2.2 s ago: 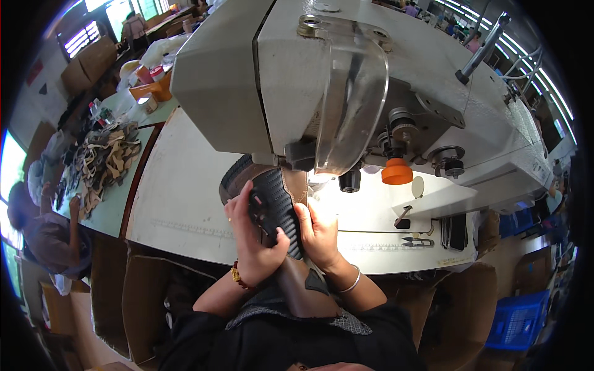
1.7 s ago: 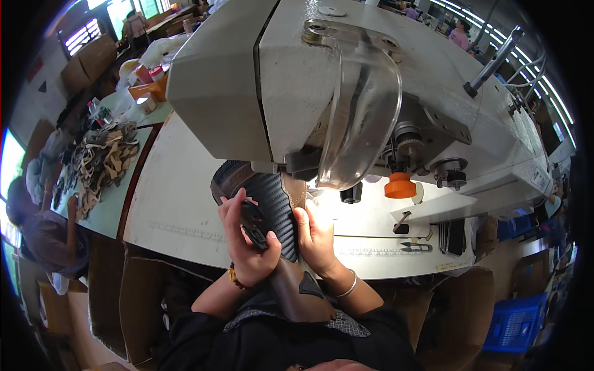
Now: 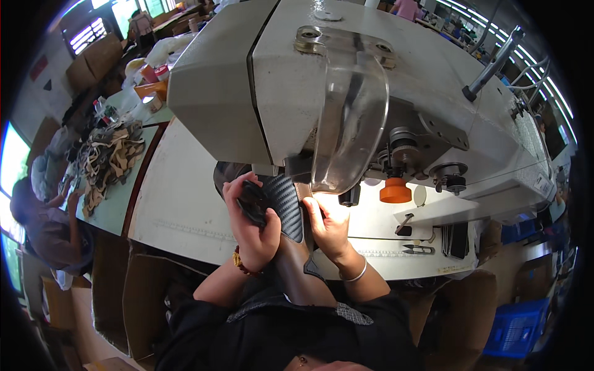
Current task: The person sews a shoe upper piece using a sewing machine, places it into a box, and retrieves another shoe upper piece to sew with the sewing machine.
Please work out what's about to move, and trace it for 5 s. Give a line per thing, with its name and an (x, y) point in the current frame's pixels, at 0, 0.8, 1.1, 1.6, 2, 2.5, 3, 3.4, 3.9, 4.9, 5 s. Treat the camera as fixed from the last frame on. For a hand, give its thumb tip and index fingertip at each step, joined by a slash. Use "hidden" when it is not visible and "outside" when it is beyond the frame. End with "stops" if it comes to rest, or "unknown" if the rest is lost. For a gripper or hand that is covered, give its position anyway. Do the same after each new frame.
brown and black shoe upper: (283, 221) (274, 220) (275, 218) (271, 217) (269, 217) (264, 213) (260, 204) (258, 200) (251, 195) (248, 184) (248, 184)
left hand: (268, 214)/(245, 179) (253, 191)/(241, 157) (253, 181)/(245, 149) (255, 168)/(256, 154) (250, 160)/(256, 157) (253, 149)/(257, 143) (251, 144)/(256, 137) (250, 135)/(255, 128) (248, 133)/(254, 126) (249, 129)/(256, 120) (251, 128)/(258, 119)
right hand: (306, 202)/(306, 200) (306, 202)/(307, 206) (306, 203)/(307, 205) (303, 201)/(312, 214) (304, 203)/(302, 209) (305, 203)/(307, 215) (307, 204)/(308, 215) (303, 205)/(301, 210) (299, 207)/(294, 201) (293, 202)/(297, 208) (293, 201)/(297, 208)

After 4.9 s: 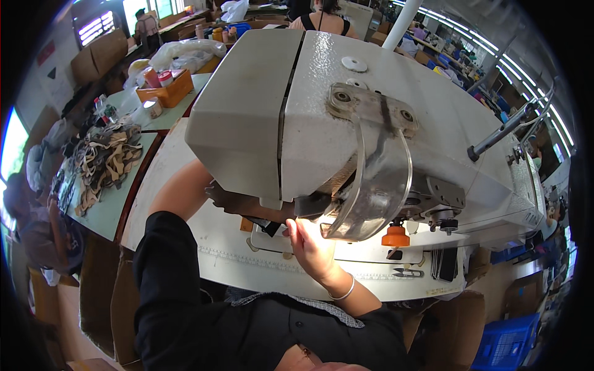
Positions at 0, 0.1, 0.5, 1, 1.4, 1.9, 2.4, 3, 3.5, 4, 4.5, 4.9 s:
brown and black shoe upper: (247, 204) (247, 204) (248, 203) (195, 172) (223, 226) (238, 213) (242, 211) (242, 208) (239, 208) (244, 209) (239, 208) (239, 205)
left hand: (251, 148)/(259, 140) (253, 148)/(261, 139) (260, 153)/(269, 144) (198, 221)/(209, 213) (223, 284)/(236, 290) (239, 247)/(262, 239) (241, 247)/(265, 237) (239, 249)/(267, 238) (245, 245)/(266, 237) (246, 282)/(270, 245) (312, 260)/(316, 224) (312, 253)/(314, 216)
right hand: (290, 224)/(293, 231) (290, 224)/(293, 231) (293, 222)/(295, 233) (289, 240)/(286, 226) (251, 248)/(256, 243) (295, 235)/(286, 237) (299, 234)/(291, 238) (300, 234)/(293, 235) (299, 235)/(292, 232) (288, 252)/(286, 239) (289, 268)/(288, 263) (288, 267)/(290, 259)

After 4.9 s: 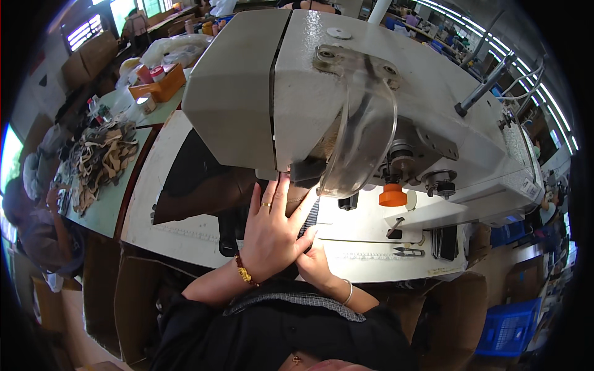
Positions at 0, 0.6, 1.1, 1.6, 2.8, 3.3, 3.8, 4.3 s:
brown and black shoe upper: (236, 188) (233, 187) (232, 187) (234, 183) (236, 178) (196, 237) (427, 294) hidden
left hand: (312, 232)/(311, 195) (310, 223)/(306, 197) (305, 225)/(310, 194) (309, 218)/(307, 193) (302, 212)/(306, 184) (115, 268)/(111, 265) (207, 319)/(198, 308) (187, 304)/(195, 305)
right hand: (288, 250)/(290, 241) (292, 242)/(289, 223) (287, 245)/(286, 231) (289, 236)/(289, 215) (289, 218)/(285, 205) (245, 234)/(240, 231) (487, 313)/(487, 302) (430, 269)/(427, 253)

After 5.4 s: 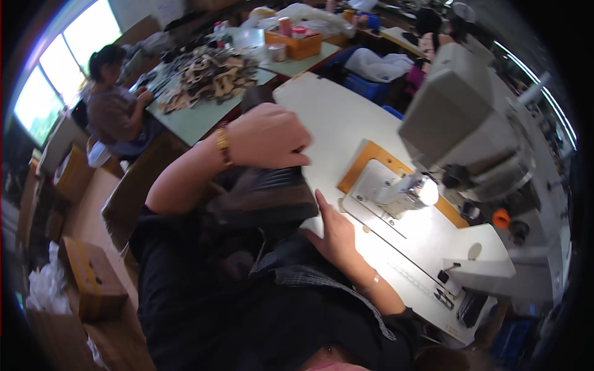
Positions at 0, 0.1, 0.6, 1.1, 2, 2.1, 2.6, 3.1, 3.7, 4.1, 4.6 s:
brown and black shoe upper: (263, 181) (297, 171) (358, 153) (365, 160) (377, 174) (377, 176) (376, 182) (377, 177) (382, 180) (383, 177) (378, 176)
left hand: (298, 161)/(290, 149) (333, 154)/(337, 134) (333, 181)/(338, 148) (387, 136)/(397, 130) (363, 191)/(391, 182) (367, 195)/(391, 187) (374, 207)/(389, 200) (367, 202)/(389, 195) (364, 190)/(389, 186) (367, 196)/(393, 191) (371, 208)/(385, 205)
right hand: (312, 230)/(323, 195) (321, 212)/(329, 194) (344, 195)/(334, 197) (442, 211)/(439, 210) (414, 184)/(419, 175) (415, 188)/(418, 178) (422, 196)/(420, 182) (426, 195)/(430, 184) (424, 196)/(426, 188) (423, 211)/(423, 205) (410, 220)/(406, 207)

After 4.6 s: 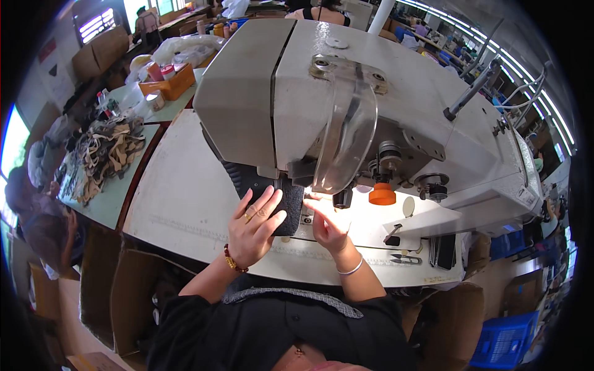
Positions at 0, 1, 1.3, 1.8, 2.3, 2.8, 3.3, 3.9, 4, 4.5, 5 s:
brown and black shoe upper: (265, 188) (276, 188) (274, 184) (233, 181) (223, 202) (221, 204) (247, 219) (265, 237) (265, 236) (266, 239) (253, 232)
left hand: (272, 222)/(281, 214) (274, 203)/(289, 190) (278, 194)/(289, 180) (286, 206)/(285, 182) (298, 216)/(288, 190) (298, 211)/(281, 194) (231, 219)/(234, 189) (280, 191)/(278, 191) (280, 190)/(278, 190) (283, 185)/(277, 176) (276, 179)/(282, 167)
right hand: (322, 210)/(308, 202) (321, 211)/(305, 200) (320, 214)/(305, 201) (278, 233)/(278, 218) (278, 241)/(280, 232) (281, 231)/(282, 220) (289, 219)/(289, 209) (311, 221)/(309, 210) (314, 219)/(311, 210) (317, 214)/(315, 199) (311, 212)/(310, 207)

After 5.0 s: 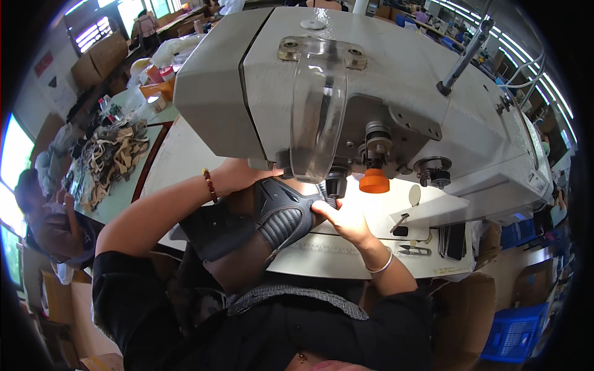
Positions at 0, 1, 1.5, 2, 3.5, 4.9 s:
brown and black shoe upper: (255, 227) (238, 198) (247, 196) (249, 209) (249, 206) (242, 205)
left hand: (277, 172)/(282, 160) (290, 164)/(294, 139) (246, 231)/(251, 171) (253, 251)/(251, 205) (245, 222)/(264, 198) (246, 215)/(264, 189)
right hand: (313, 204)/(312, 199) (295, 212)/(298, 210) (296, 208)/(295, 212) (297, 220)/(305, 222) (299, 225)/(302, 235) (301, 224)/(299, 214)

